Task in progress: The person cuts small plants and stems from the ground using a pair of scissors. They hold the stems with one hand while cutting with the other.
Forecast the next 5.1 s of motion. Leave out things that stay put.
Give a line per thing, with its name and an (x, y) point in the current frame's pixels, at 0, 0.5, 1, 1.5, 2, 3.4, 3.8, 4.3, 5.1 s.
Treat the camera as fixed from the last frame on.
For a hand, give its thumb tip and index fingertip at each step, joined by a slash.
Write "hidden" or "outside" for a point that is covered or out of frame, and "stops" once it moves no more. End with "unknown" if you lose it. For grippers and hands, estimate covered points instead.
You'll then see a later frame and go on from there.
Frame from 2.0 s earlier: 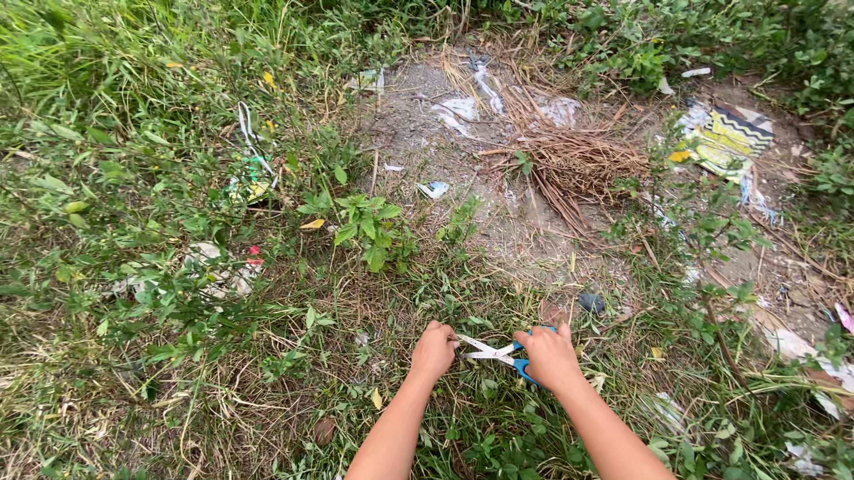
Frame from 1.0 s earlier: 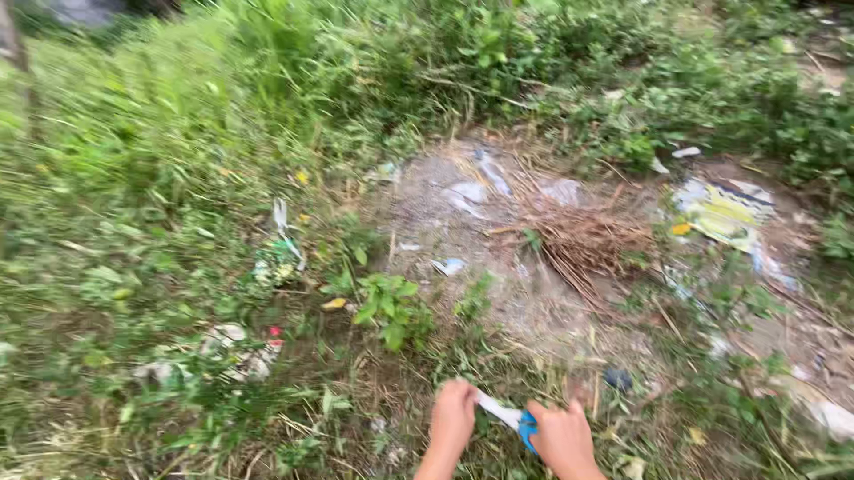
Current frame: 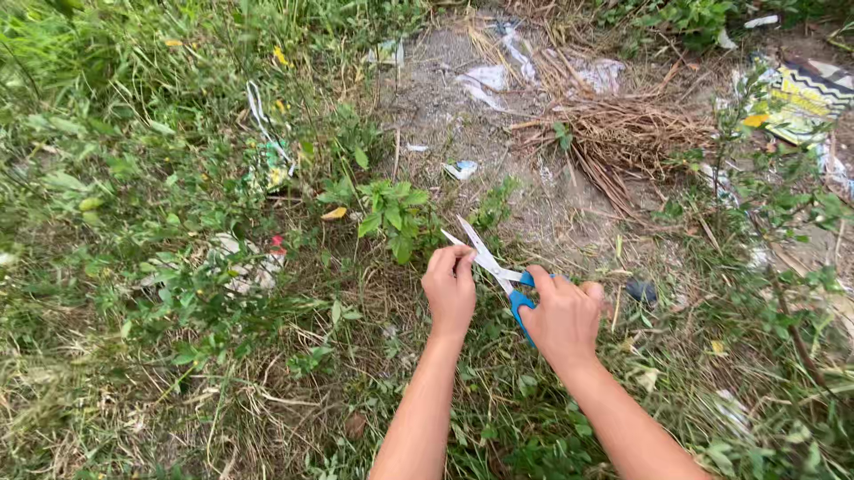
blue-handled scissors: (504, 279) (487, 279) (473, 279) (474, 276) (481, 271) (478, 280) (473, 284) (465, 285) (463, 287)
small leafy green plant: (395, 215) (395, 215) (417, 203) (424, 223) (427, 214) (406, 224) (420, 223) (429, 234) (431, 238)
left hand: (470, 252)/(469, 250) (424, 232)/(383, 220) (432, 234)/(405, 203) (428, 243)/(417, 234) (420, 233)/(418, 215) (411, 231)/(385, 214) (417, 245)/(399, 203) (421, 252)/(420, 240) (418, 268)/(420, 246)
right hand: (529, 300)/(535, 273) (512, 301)/(515, 266) (496, 300)/(499, 266) (498, 295)/(499, 260) (501, 292)/(507, 261) (486, 295)/(502, 270) (486, 299)/(497, 273) (479, 299)/(488, 277) (460, 302)/(482, 282)

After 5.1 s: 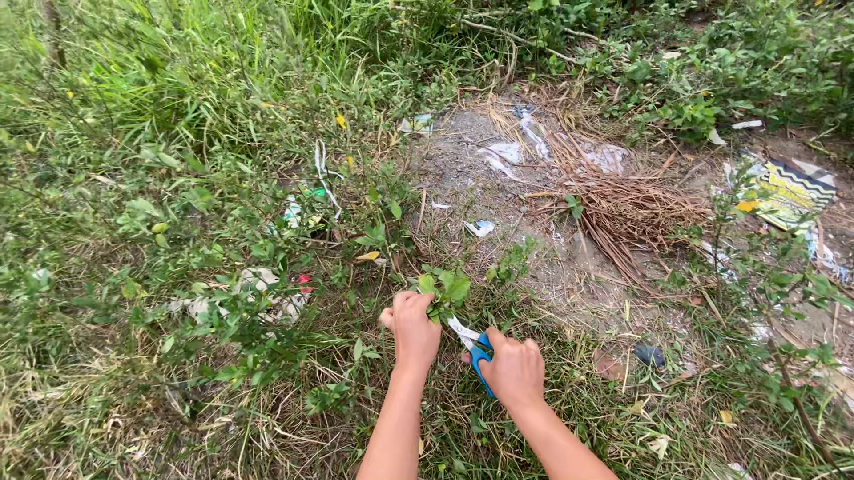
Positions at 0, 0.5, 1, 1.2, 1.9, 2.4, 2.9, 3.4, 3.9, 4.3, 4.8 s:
small leafy green plant: (446, 291) (451, 300) (437, 288) (419, 283) (415, 296) (424, 288) (421, 287) (419, 285) (426, 279) stops
left hand: (430, 319)/(434, 297) (439, 327)/(446, 311) (423, 311)/(417, 291) (406, 299)/(391, 276) (401, 312)/(392, 293) (398, 303)/(401, 281) (403, 291)/(398, 263) (406, 284)/(394, 265) (413, 284)/(403, 262) (416, 283)/(403, 261) (407, 288)/(402, 273)
right hand: (470, 354)/(491, 336) (476, 359)/(487, 332) (460, 359)/(485, 344) (468, 358)/(487, 339) (475, 368)/(486, 350) (477, 355)/(494, 324) (494, 354)/(506, 323) (506, 357)/(508, 325) (501, 345)/(502, 317) (501, 341)/(498, 314) (495, 341)/(495, 313)

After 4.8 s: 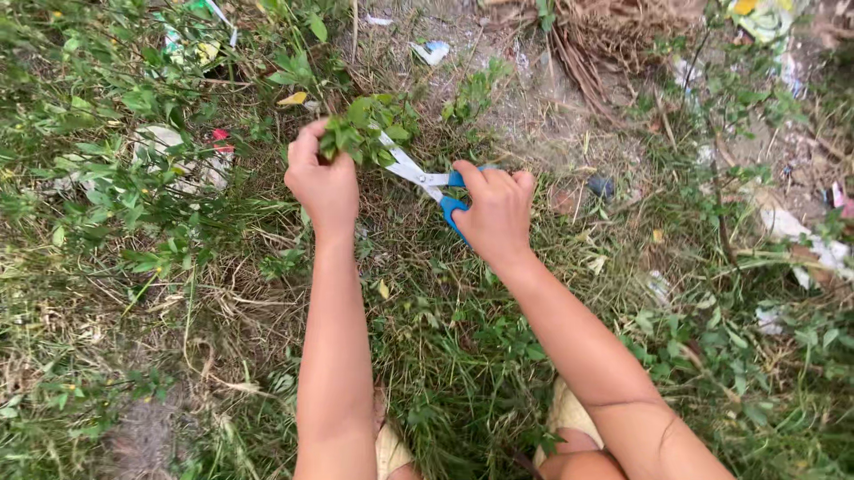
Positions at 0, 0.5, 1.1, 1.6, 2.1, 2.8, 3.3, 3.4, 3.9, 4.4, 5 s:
blue-handled scissors: (431, 183) (425, 186) (443, 191) (447, 182) (451, 179) (455, 183) (445, 172) (446, 174) (460, 172) (465, 168) (459, 179)
small leafy green plant: (363, 129) (376, 139) (383, 130) (376, 136) (374, 130) (372, 120) (353, 124) (355, 123) (360, 122) (346, 126) (346, 126)
left hand: (345, 144)/(336, 123) (367, 162)/(366, 142) (381, 160)/(371, 142) (371, 157)/(367, 136) (377, 163)/(390, 144) (398, 153)/(398, 140) (405, 155)/(410, 143) (404, 155)/(410, 142) (406, 147)/(405, 130) (412, 154)/(418, 140) (418, 162)/(426, 149)
right hand: (458, 201)/(458, 168) (451, 198)/(452, 173) (449, 206)/(463, 185) (471, 203)/(475, 165) (479, 199)/(480, 163) (479, 199)/(476, 173) (473, 189)/(476, 161) (476, 191)/(476, 165) (486, 193)/(488, 158) (493, 194)/(495, 144) (484, 193)/(484, 172)

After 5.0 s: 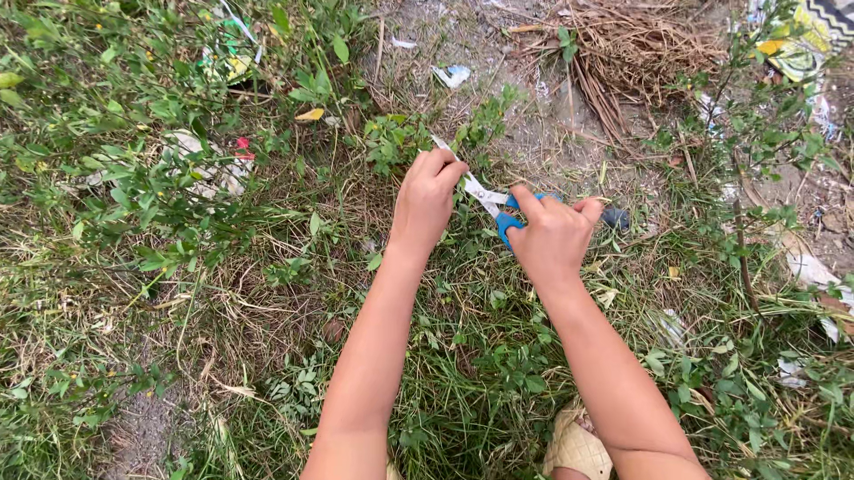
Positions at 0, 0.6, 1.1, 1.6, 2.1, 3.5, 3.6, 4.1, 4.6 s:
blue-handled scissors: (490, 200) (489, 192) (488, 198) (484, 195) (493, 210) (493, 215) (497, 207) (536, 188) (540, 181)
left hand: (452, 179)/(462, 168) (438, 159)/(445, 142) (433, 157)/(431, 149) (440, 169)/(447, 158) (448, 171)/(457, 160) (462, 186)/(474, 171) (462, 184)/(472, 168) (480, 161)/(484, 149) (469, 144)/(466, 121)
right hand: (513, 216)/(516, 195) (514, 211)/(517, 186) (517, 221)/(514, 186) (515, 216)/(517, 183) (514, 222)/(519, 198) (503, 228)/(516, 207) (513, 226)/(523, 203) (545, 205)/(562, 181) (557, 207)/(567, 179)

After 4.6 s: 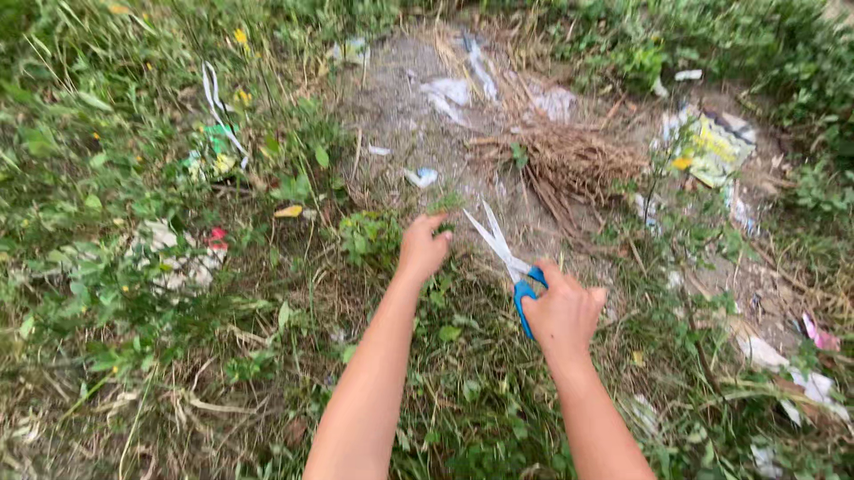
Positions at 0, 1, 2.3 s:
blue-handled scissors: (515, 268) (476, 283) (477, 277)
left hand: (449, 234)/(446, 214) (437, 265)/(453, 250) (431, 254)/(414, 216)
right hand: (533, 291)/(539, 265) (481, 296)/(494, 282) (474, 295)/(496, 278)

